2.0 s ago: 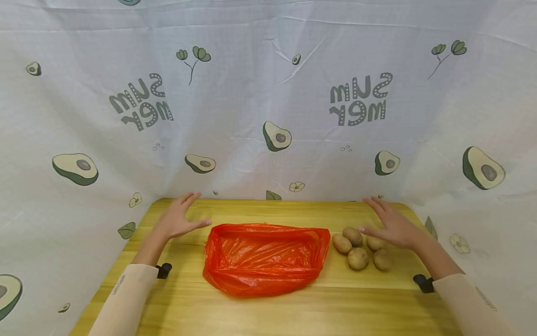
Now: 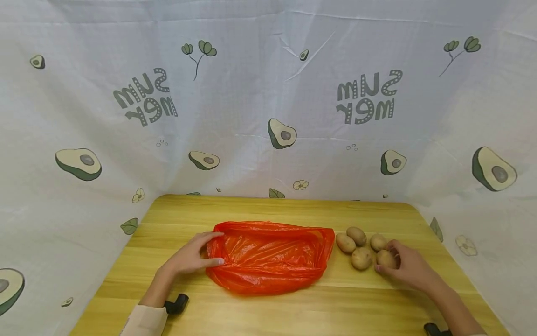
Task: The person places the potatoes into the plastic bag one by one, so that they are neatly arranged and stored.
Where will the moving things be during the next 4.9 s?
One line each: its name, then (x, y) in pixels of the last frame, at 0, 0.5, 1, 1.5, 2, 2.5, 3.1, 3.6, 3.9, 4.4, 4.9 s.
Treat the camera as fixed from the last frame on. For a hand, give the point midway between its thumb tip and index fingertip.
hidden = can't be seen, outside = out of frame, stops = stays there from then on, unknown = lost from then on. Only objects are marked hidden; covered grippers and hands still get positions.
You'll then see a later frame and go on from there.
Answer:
small round potato: (386, 259) (385, 259) (386, 254) (379, 246) (364, 236) (344, 227) (307, 222) (277, 225) (263, 228) (247, 237) (235, 248)
right hand: (392, 261) (391, 260) (393, 255) (385, 245) (370, 235) (350, 225) (311, 225) (280, 227) (267, 231) (250, 241) (239, 253)

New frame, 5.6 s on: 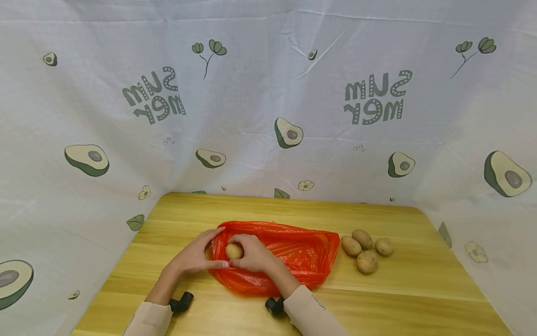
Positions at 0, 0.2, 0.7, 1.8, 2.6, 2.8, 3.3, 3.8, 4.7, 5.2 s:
right hand: (237, 256) (237, 256) (239, 254) (265, 243) (290, 237) (300, 235) (324, 232) (349, 233) (386, 249) (395, 253)

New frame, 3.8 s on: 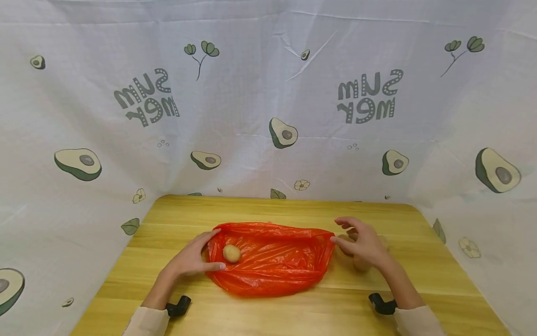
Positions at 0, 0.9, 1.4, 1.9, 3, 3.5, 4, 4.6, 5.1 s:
small round potato: (382, 244) (382, 244) (382, 244) (380, 244) (381, 245) (384, 243) (374, 237) (355, 231) (337, 228)
right hand: (345, 232) (382, 246) (390, 251) (392, 248) (390, 246) (391, 242) (381, 237) (362, 231) (345, 228)

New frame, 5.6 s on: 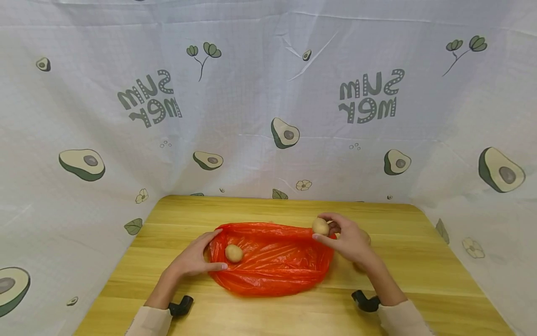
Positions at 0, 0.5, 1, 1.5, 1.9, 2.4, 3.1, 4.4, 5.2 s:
small round potato: (321, 227) (303, 228) (280, 233) (264, 241) (254, 246) (251, 252) stops
right hand: (327, 228) (307, 231) (286, 236) (268, 245) (259, 250) (254, 257) (253, 258) (264, 251) (281, 246)

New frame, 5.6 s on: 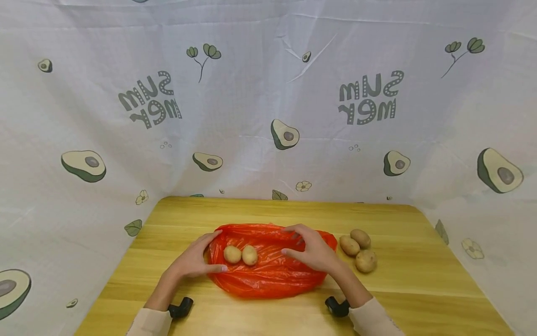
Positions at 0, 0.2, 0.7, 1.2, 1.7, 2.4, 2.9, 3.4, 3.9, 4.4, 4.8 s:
larger round potato: (366, 260) (366, 260) (366, 260) (366, 260) (366, 260) (366, 260) (366, 261) (366, 261) (367, 252) (363, 245) (355, 239)
right hand: (292, 243) (301, 240) (326, 235) (348, 231) (365, 242) (370, 256) (371, 261) (370, 262) (372, 253) (368, 246) (359, 239)

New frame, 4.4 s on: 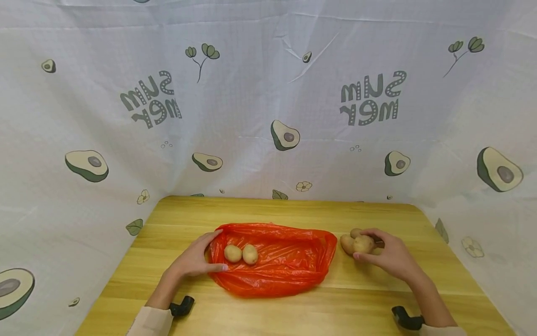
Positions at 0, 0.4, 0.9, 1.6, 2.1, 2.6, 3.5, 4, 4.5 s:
larger round potato: (363, 245) (355, 239) (333, 231) (311, 228) (295, 231) (280, 237) (265, 253) stops
right hand: (368, 246) (360, 239) (339, 232) (317, 231) (300, 234) (286, 239) (270, 256) stops

